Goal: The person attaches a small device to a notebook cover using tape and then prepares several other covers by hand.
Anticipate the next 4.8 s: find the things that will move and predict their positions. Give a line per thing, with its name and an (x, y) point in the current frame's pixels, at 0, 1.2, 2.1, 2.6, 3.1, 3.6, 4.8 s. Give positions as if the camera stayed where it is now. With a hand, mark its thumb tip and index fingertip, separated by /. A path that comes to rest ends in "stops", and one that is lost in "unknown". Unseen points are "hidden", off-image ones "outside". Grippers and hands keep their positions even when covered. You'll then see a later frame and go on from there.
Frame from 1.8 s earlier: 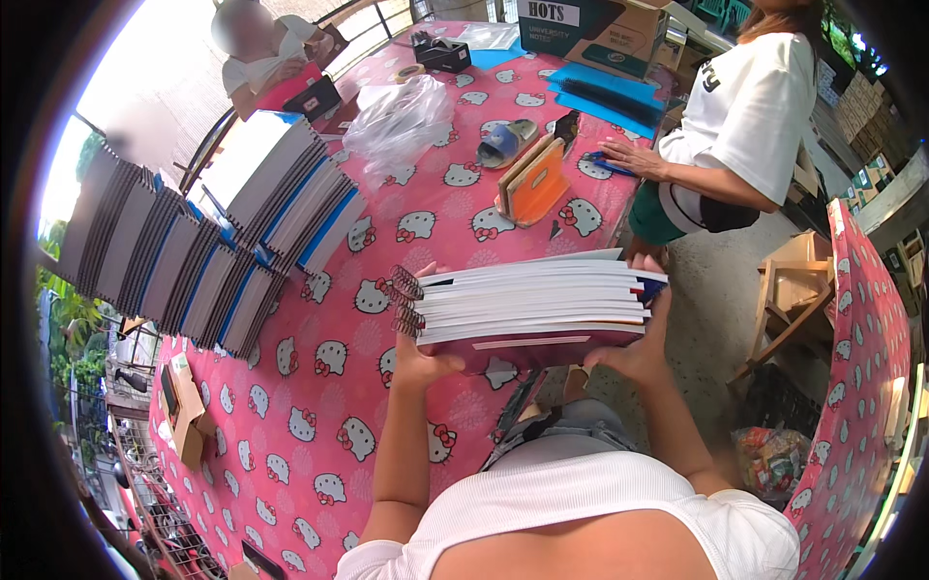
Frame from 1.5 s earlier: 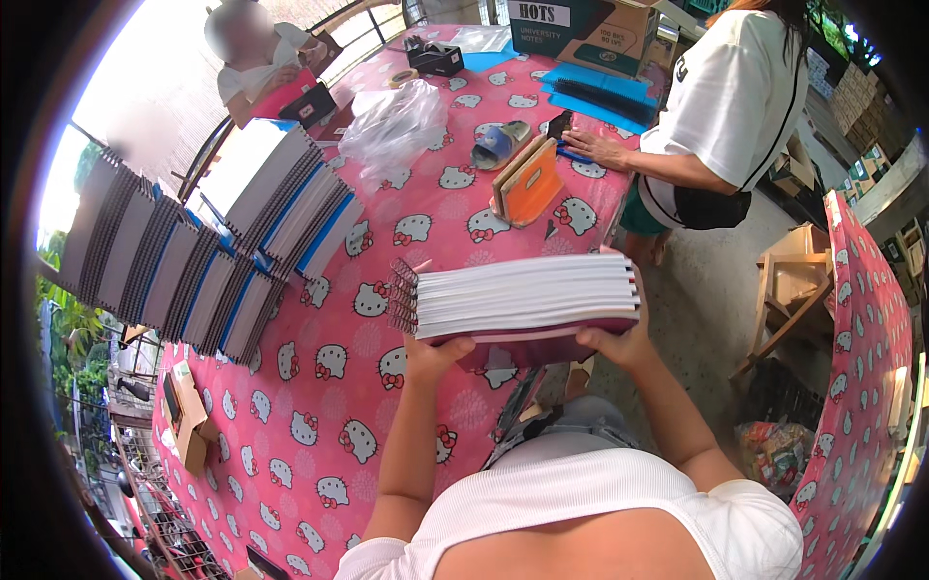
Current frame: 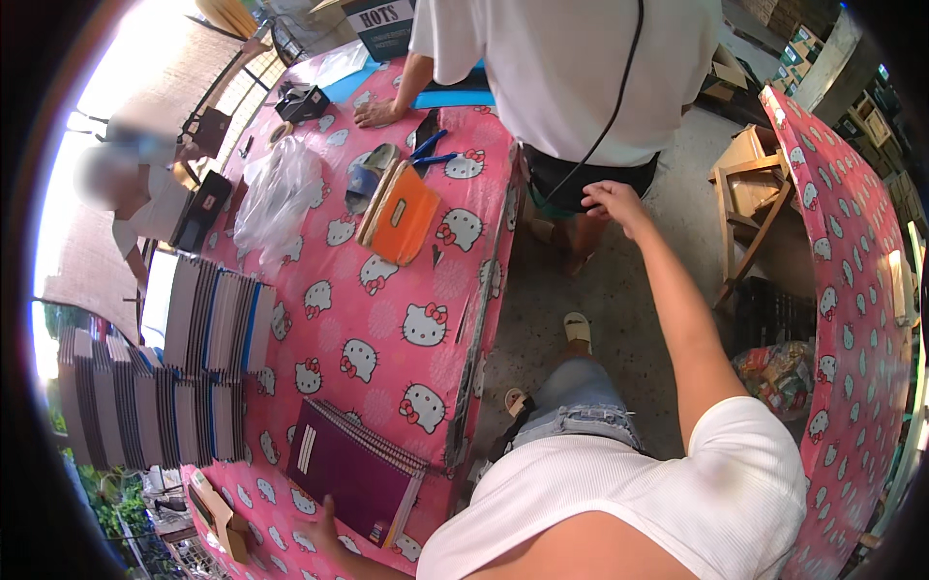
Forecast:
left hand: (318, 497)/(297, 505) (543, 227)/(541, 224) (512, 209)/(514, 212) (565, 199)/(568, 189) (558, 211)/(565, 193) (576, 229)/(571, 193) (537, 227)/(540, 229)
right hand: (583, 193)/(580, 198) (561, 223)/(562, 234) (656, 222)/(658, 215) (620, 207)/(627, 179) (606, 240)/(616, 210) (593, 235)/(610, 198) (609, 243)/(611, 207)

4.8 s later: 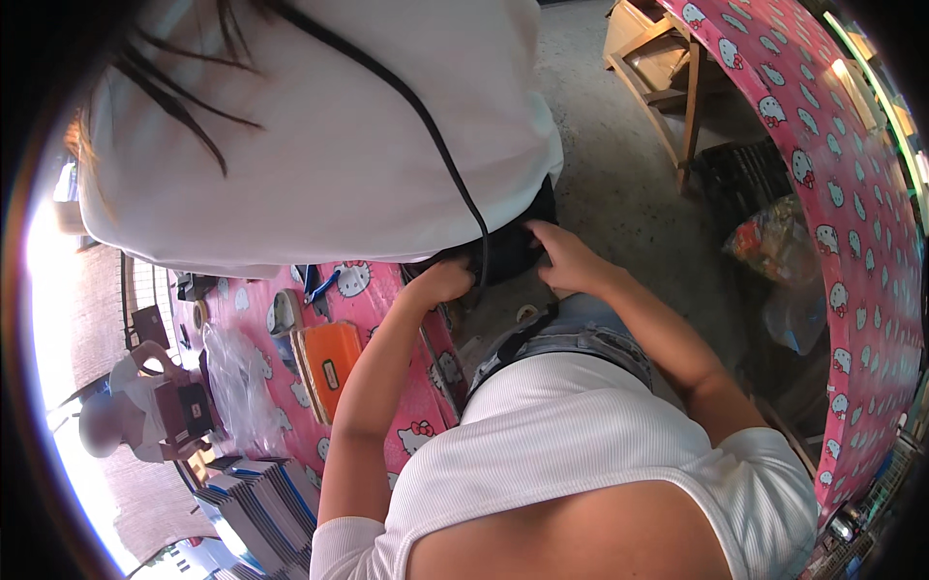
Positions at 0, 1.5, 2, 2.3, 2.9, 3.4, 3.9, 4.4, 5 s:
power bank labeled EDWIN: hidden hidden hidden hidden hidden (445, 250) (458, 240) (461, 233) (478, 215)
small square black device: hidden hidden hidden hidden (506, 251) (492, 265) (506, 258) (512, 276) (529, 267)
left hand: (462, 280)/(468, 273) (487, 265)/(478, 254) (478, 272)/(481, 267) (475, 264)/(473, 255) (477, 262)/(471, 244) (445, 272)/(435, 242) (462, 259)/(446, 227) (466, 264)/(443, 232) (485, 249)/(445, 218)
right hand: (541, 265)/(521, 224) (537, 261)/(529, 220) (517, 271)/(520, 217) (519, 267)/(518, 216) (524, 275)/(509, 222) (519, 288)/(488, 221) (533, 276)/(507, 213) (542, 280)/(513, 227) (566, 275)/(543, 219)

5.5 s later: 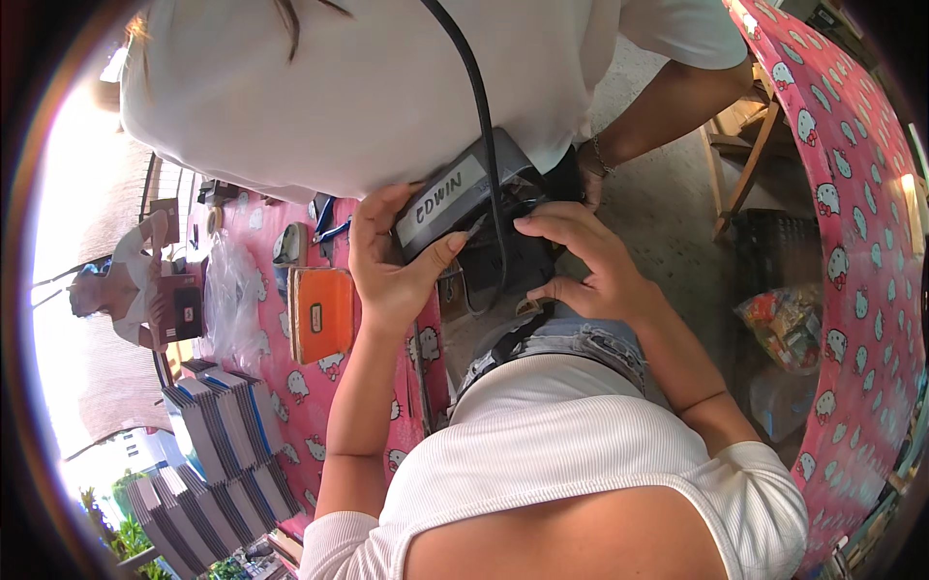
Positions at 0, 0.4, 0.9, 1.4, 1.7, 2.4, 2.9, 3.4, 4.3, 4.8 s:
power bank labeled EDWIN: (457, 196) (399, 256) (351, 366) (345, 396) (341, 395) (342, 389) (345, 389) (339, 390) (340, 389) (333, 394)
small square black device: (508, 258) (451, 289) (398, 349) (377, 370) (382, 374) (387, 359) (388, 364) (386, 366) (387, 368) (378, 377)
left hand: (462, 237)/(405, 188) (397, 274)/(374, 250) (338, 358)/(335, 353) (341, 376)/(336, 382) (324, 362)/(331, 370) (366, 384)/(317, 392) (348, 379)/(332, 395) (318, 402)/(314, 398) (319, 401)/(314, 395) (329, 396)/(304, 408)
right hand: (536, 299)/(522, 224) (476, 317)/(454, 235) (393, 327)/(388, 308) (370, 346)/(376, 356) (377, 349)/(383, 355) (390, 342)/(386, 352) (390, 348)/(385, 349) (388, 350)/(384, 348) (389, 351)/(385, 348) (379, 353)/(372, 349)

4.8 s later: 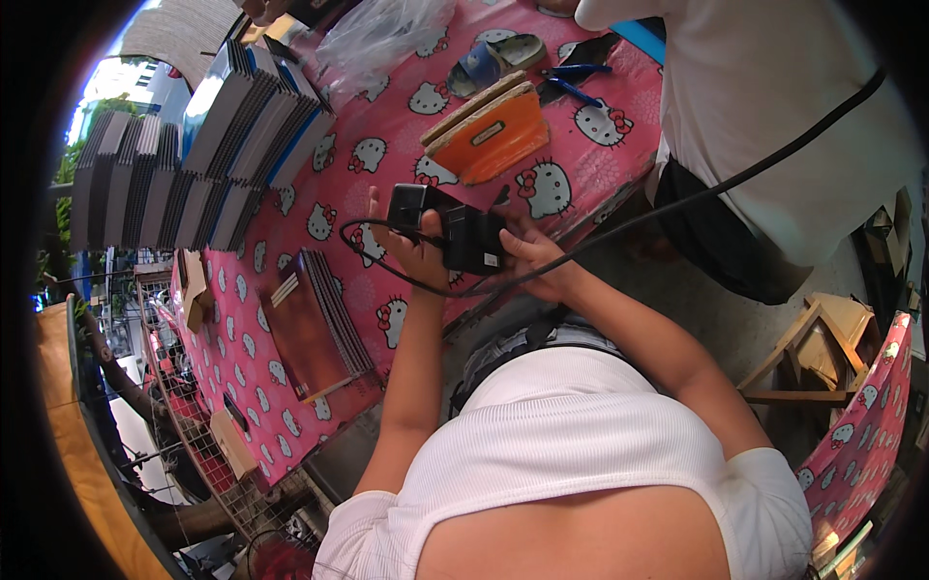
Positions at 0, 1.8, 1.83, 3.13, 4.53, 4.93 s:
power bank labeled EDWIN: (422, 212) (320, 153) (317, 154) (394, 224) stops
small square black device: (475, 239) (429, 225) (426, 227) (501, 225) (492, 218) (492, 218)
left hand: (418, 210)/(376, 193) (260, 173)/(250, 158) (257, 172)/(249, 158) (369, 216)/(348, 204) (391, 229)/(361, 214) (413, 231)/(346, 226)
right hand: (506, 226)/(492, 209) (476, 187)/(441, 145) (471, 187)/(438, 143) (503, 197)/(501, 195) (794, 287)/(801, 297) (492, 266)/(526, 185)

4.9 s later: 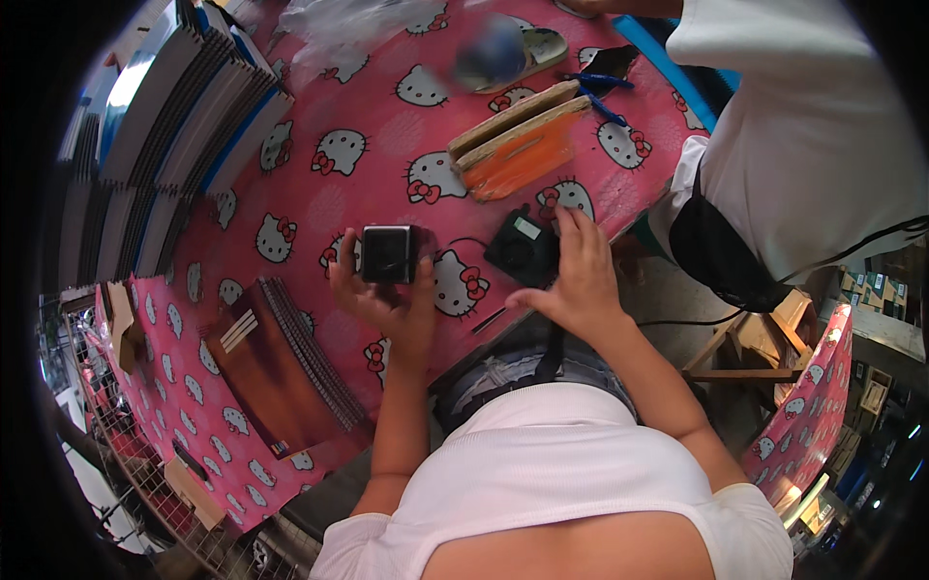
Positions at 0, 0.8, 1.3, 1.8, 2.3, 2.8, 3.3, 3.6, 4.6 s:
power bank labeled EDWIN: (393, 254) (400, 251) (393, 250) (386, 247) (390, 251) (388, 252) (399, 263) (395, 260) (401, 292)
small square black device: (524, 248) (549, 251) (542, 238) (527, 242) (516, 246) (536, 242) stops
left hand: (426, 262)/(336, 258) (376, 246)/(311, 242) (360, 241)/(314, 235) (388, 242)/(313, 245) (397, 244)/(332, 240) (394, 237)/(338, 238) (380, 256)/(346, 240) (373, 249)/(339, 247) (429, 281)/(339, 294)
right hand: (513, 297)/(559, 209) (542, 290)/(567, 211) (539, 278)/(559, 200) (531, 273)/(542, 205) (505, 251)/(508, 219) (447, 244)/(445, 237) (497, 181)/(505, 179) (550, 178)/(547, 168) (438, 283)/(443, 278)

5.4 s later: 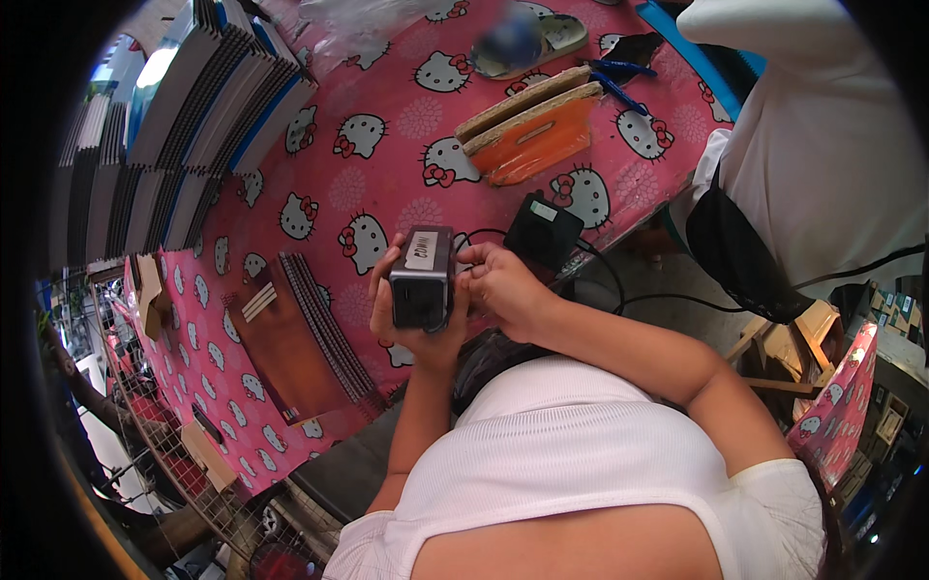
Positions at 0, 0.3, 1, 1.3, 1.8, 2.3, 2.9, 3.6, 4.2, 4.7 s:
power bank labeled EDWIN: (424, 275) (413, 270) (439, 274) (421, 274) (425, 279) (403, 269) (409, 255) (413, 261) (409, 261) (392, 272)
left hand: (464, 275)/(383, 285) (446, 267)/(362, 271) (482, 274)/(398, 285) (465, 277)/(370, 278) (465, 292)/(377, 257) (413, 259)/(348, 244) (407, 243)/(361, 236) (415, 247)/(367, 242) (397, 252)/(355, 240) (370, 273)/(330, 248)
right hand: (449, 273)/(452, 263) (451, 268)/(457, 257) (457, 264)/(464, 262) (457, 270)/(463, 266) (472, 273)/(476, 277) (461, 273)/(450, 254) (460, 259)/(450, 247) (455, 240)/(440, 234) (442, 214)/(443, 214) (440, 194)/(440, 174)

